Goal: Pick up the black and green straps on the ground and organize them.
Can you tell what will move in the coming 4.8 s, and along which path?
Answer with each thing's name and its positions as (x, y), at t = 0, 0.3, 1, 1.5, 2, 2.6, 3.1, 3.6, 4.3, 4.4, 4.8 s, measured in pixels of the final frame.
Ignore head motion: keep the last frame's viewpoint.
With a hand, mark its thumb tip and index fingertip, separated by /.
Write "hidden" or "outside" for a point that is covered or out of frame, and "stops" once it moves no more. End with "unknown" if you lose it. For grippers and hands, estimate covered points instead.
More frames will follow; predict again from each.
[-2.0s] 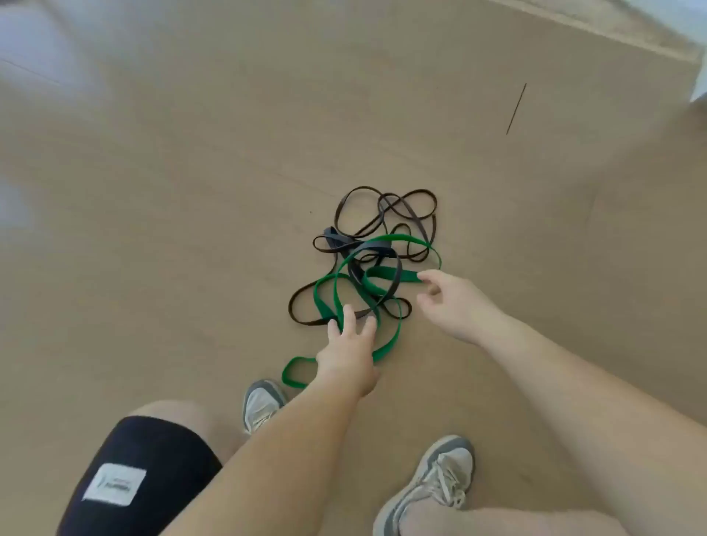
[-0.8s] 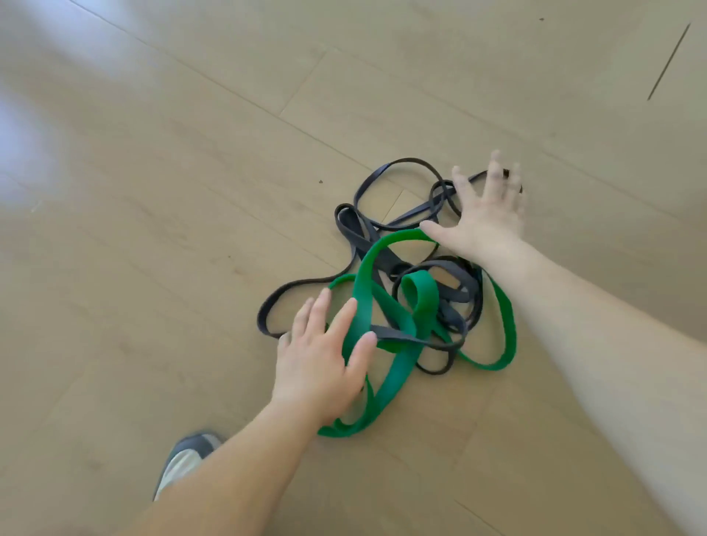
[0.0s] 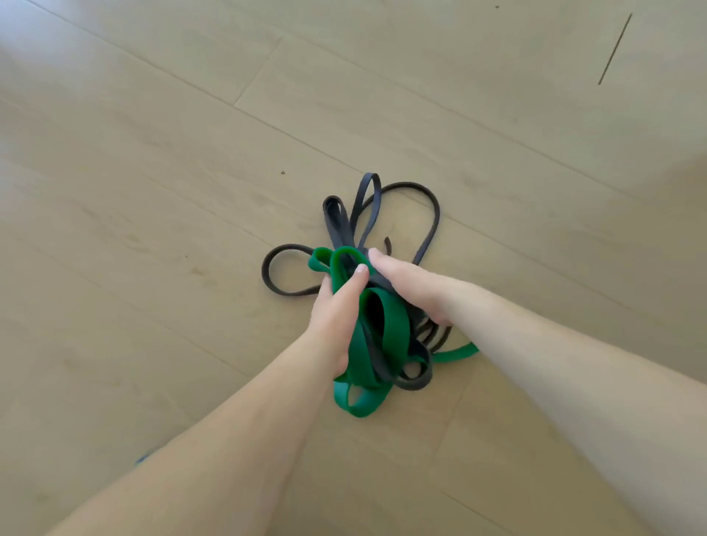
tangled bunch of green and black straps: (376, 309) (478, 295) hidden hidden hidden hidden hidden outside outside outside outside
wide black strap: (376, 287) (486, 276) hidden hidden hidden hidden hidden outside outside outside outside
left hand: (373, 262)/(361, 265) (476, 257)/(467, 252) unknown
right hand: (366, 253)/(355, 277) (483, 220)/(467, 248) unknown

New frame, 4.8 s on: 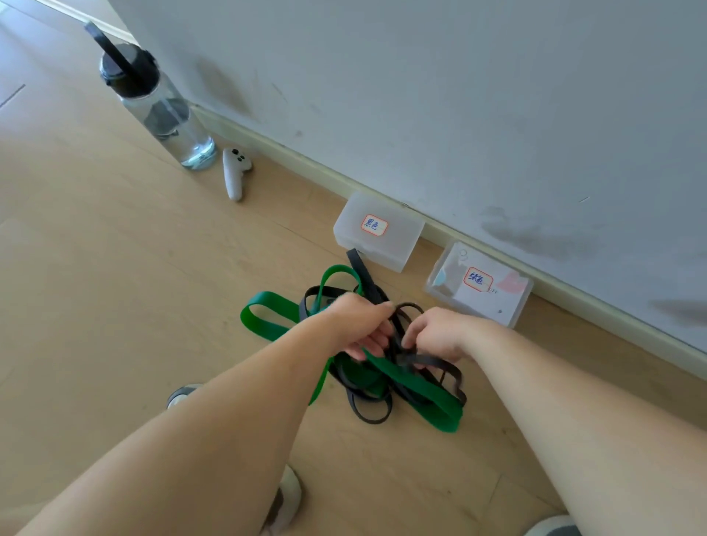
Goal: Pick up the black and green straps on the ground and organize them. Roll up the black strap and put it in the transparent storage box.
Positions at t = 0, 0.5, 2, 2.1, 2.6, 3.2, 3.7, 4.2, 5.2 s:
tangled bunch of green and black straps: (370, 367) (379, 359) outside stops
wide black strap: (395, 329) (392, 318) (557, 137) (612, 129) (518, 231) (561, 182) (617, 173) (679, 187) (687, 125)
left hand: (390, 312)/(386, 335) (373, 297)/(368, 288) (557, 203)/(532, 203) (562, 214)/(563, 238) (505, 281)/(485, 259) (567, 212)/(579, 164) (485, 270)/(514, 216) (608, 218)/(672, 188) (607, 215)/(584, 139)
right hand: (423, 348)/(403, 350) (412, 337)/(397, 306) (539, 110)/(591, 154) (550, 157)/(658, 146) (573, 182)/(576, 207) (580, 230)/(558, 153) outside/(699, 114) outside outside

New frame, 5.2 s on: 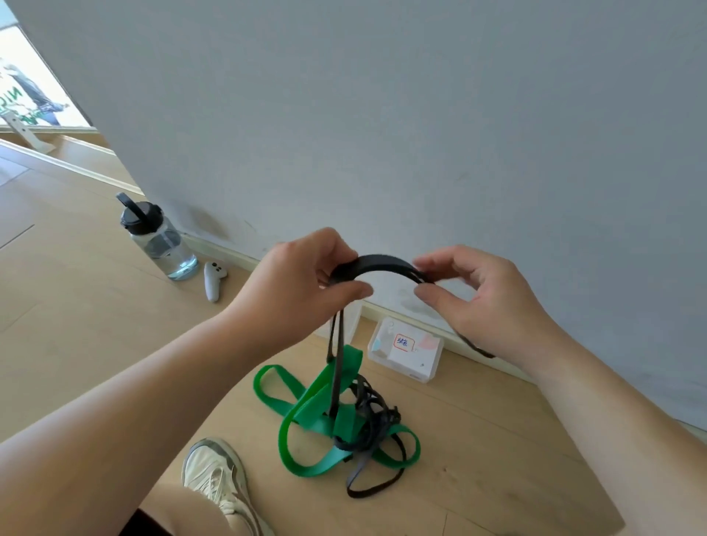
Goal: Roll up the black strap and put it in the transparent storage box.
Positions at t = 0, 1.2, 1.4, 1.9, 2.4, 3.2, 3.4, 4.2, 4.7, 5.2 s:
wide black strap: (381, 263) (390, 292) (376, 276) (359, 307) (382, 284) (395, 288) (390, 309) (395, 305) (394, 293) (399, 300)
left hand: (368, 290)/(354, 269) (361, 342)/(360, 331) (353, 300)/(370, 291) (370, 322)/(383, 263) (356, 315)/(366, 282) (363, 317)/(370, 294) (382, 323)/(394, 299) (380, 322)/(385, 305) (378, 327)/(365, 309) (387, 329)/(390, 284)
right hand: (416, 289)/(410, 268) (418, 298)/(412, 294) (421, 310)/(395, 286) (380, 316)/(385, 258) (411, 293)/(413, 281) (422, 299)/(424, 292) (410, 319)/(408, 293) (405, 328)/(416, 294) (410, 307)/(420, 293) (405, 311)/(393, 302)

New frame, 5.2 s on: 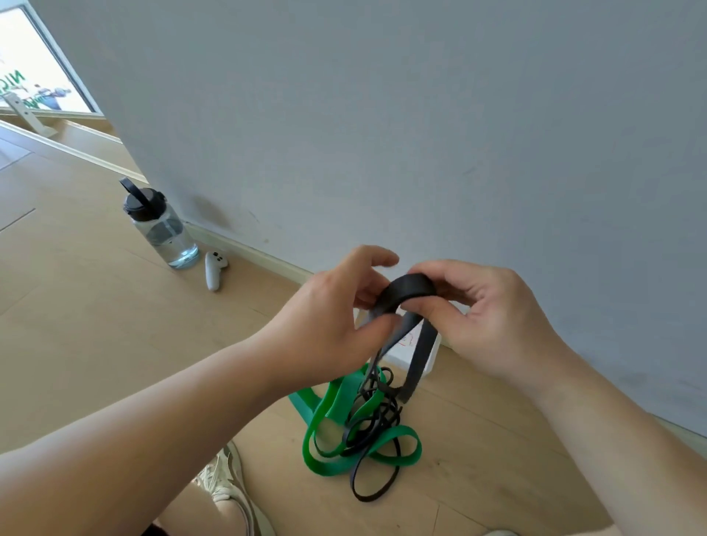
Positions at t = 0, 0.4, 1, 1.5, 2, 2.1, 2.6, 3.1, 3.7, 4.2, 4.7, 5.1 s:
tangled bunch of green and black straps: (353, 422) (353, 422) (353, 422) (353, 422) (353, 422) (353, 422) (353, 422) (353, 422) (353, 422) (353, 422) (353, 422) (371, 412)
wide black strap: (404, 287) (393, 286) (417, 270) (399, 282) (406, 292) (404, 300) (418, 287) (418, 302) (396, 326) (427, 321) (409, 327) (425, 341)
left hand: (392, 316)/(396, 272) (393, 304)/(397, 255) (375, 322)/(372, 293) (394, 295)/(380, 267) (386, 299)/(376, 282) (396, 307)/(385, 289) (381, 324)/(373, 319) (390, 329)/(384, 325) (394, 352)/(381, 332) (401, 330)/(391, 323) (408, 351)/(391, 259) (384, 311)/(358, 306)
right hand: (410, 299)/(399, 289) (409, 302)/(414, 260) (444, 271)/(445, 253) (409, 298)/(423, 283) (430, 316)/(418, 257) (405, 329)/(396, 260) (441, 294)/(432, 289) (437, 330)/(435, 306) (400, 333)/(403, 350) (436, 339)/(424, 306) (409, 328)/(396, 291) (438, 334)/(408, 304)

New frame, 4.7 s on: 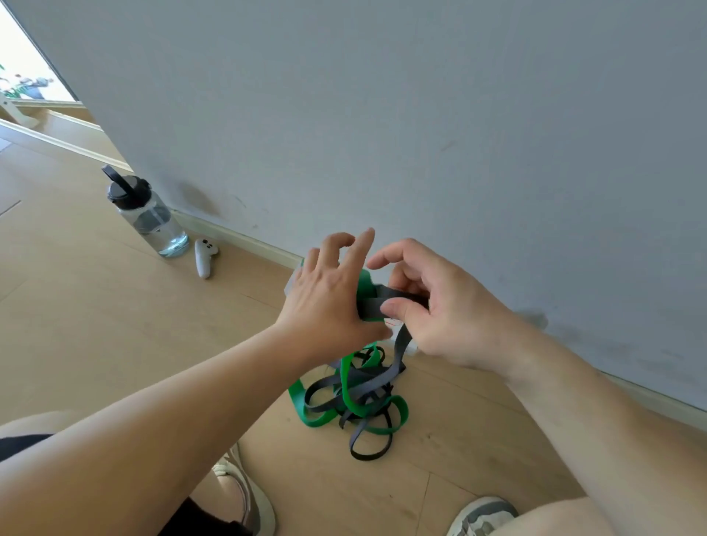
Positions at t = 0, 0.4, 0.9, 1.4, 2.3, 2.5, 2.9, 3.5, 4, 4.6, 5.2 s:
tangled bunch of green and black straps: (356, 396) (349, 382) (347, 371) (351, 378) (325, 384) (317, 387) (309, 391) (334, 387) stops
wide black strap: (384, 301) (400, 313) (409, 298) (393, 297) (387, 280) (371, 278) (354, 293) (354, 250) (368, 260) (373, 254) (369, 248)
left hand: (388, 326)/(370, 236) (366, 288)/(342, 286) (363, 293)/(378, 281) (362, 292)/(364, 291) (356, 251)/(349, 278) (363, 280)/(335, 286) (334, 307)/(324, 274) (339, 221)/(336, 217) (355, 249)/(355, 242) (346, 239)/(347, 239) (350, 264)/(353, 244)
right hand: (385, 301)/(370, 265) (415, 307)/(382, 277) (417, 290)/(406, 241) (410, 288)/(390, 221) (395, 281)/(379, 281) (388, 279)/(371, 286) (365, 310)/(349, 296) (377, 258)/(363, 267) (374, 273)/(358, 257) (378, 268)/(373, 241) (377, 252)/(365, 242)

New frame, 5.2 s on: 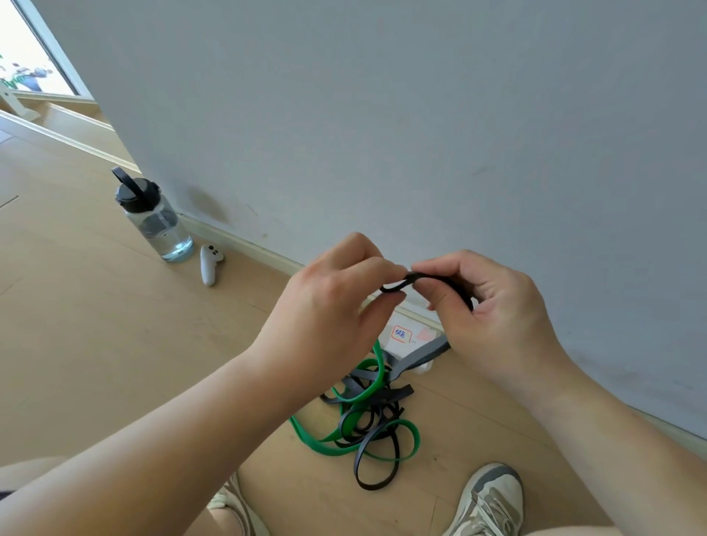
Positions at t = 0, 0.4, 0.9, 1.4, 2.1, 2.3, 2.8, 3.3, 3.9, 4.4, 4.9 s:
left hand: (391, 292)/(396, 272) (392, 279)/(388, 272) (400, 281)/(402, 259) (409, 294)/(415, 258) (409, 291)/(395, 277) (405, 279)/(383, 277) (423, 298)/(409, 295) (410, 295)/(406, 277) (400, 293)/(408, 277) (407, 302)/(412, 286) (399, 276)/(398, 263)
right hand: (421, 281)/(412, 272) (415, 280)/(420, 274) (421, 279)/(423, 278) (431, 274)/(430, 274) (426, 288)/(419, 280) (424, 276)/(428, 269) (431, 280)/(431, 267) (427, 287)/(419, 274) (429, 299)/(421, 278) (425, 298)/(426, 289) (418, 288)/(418, 267)

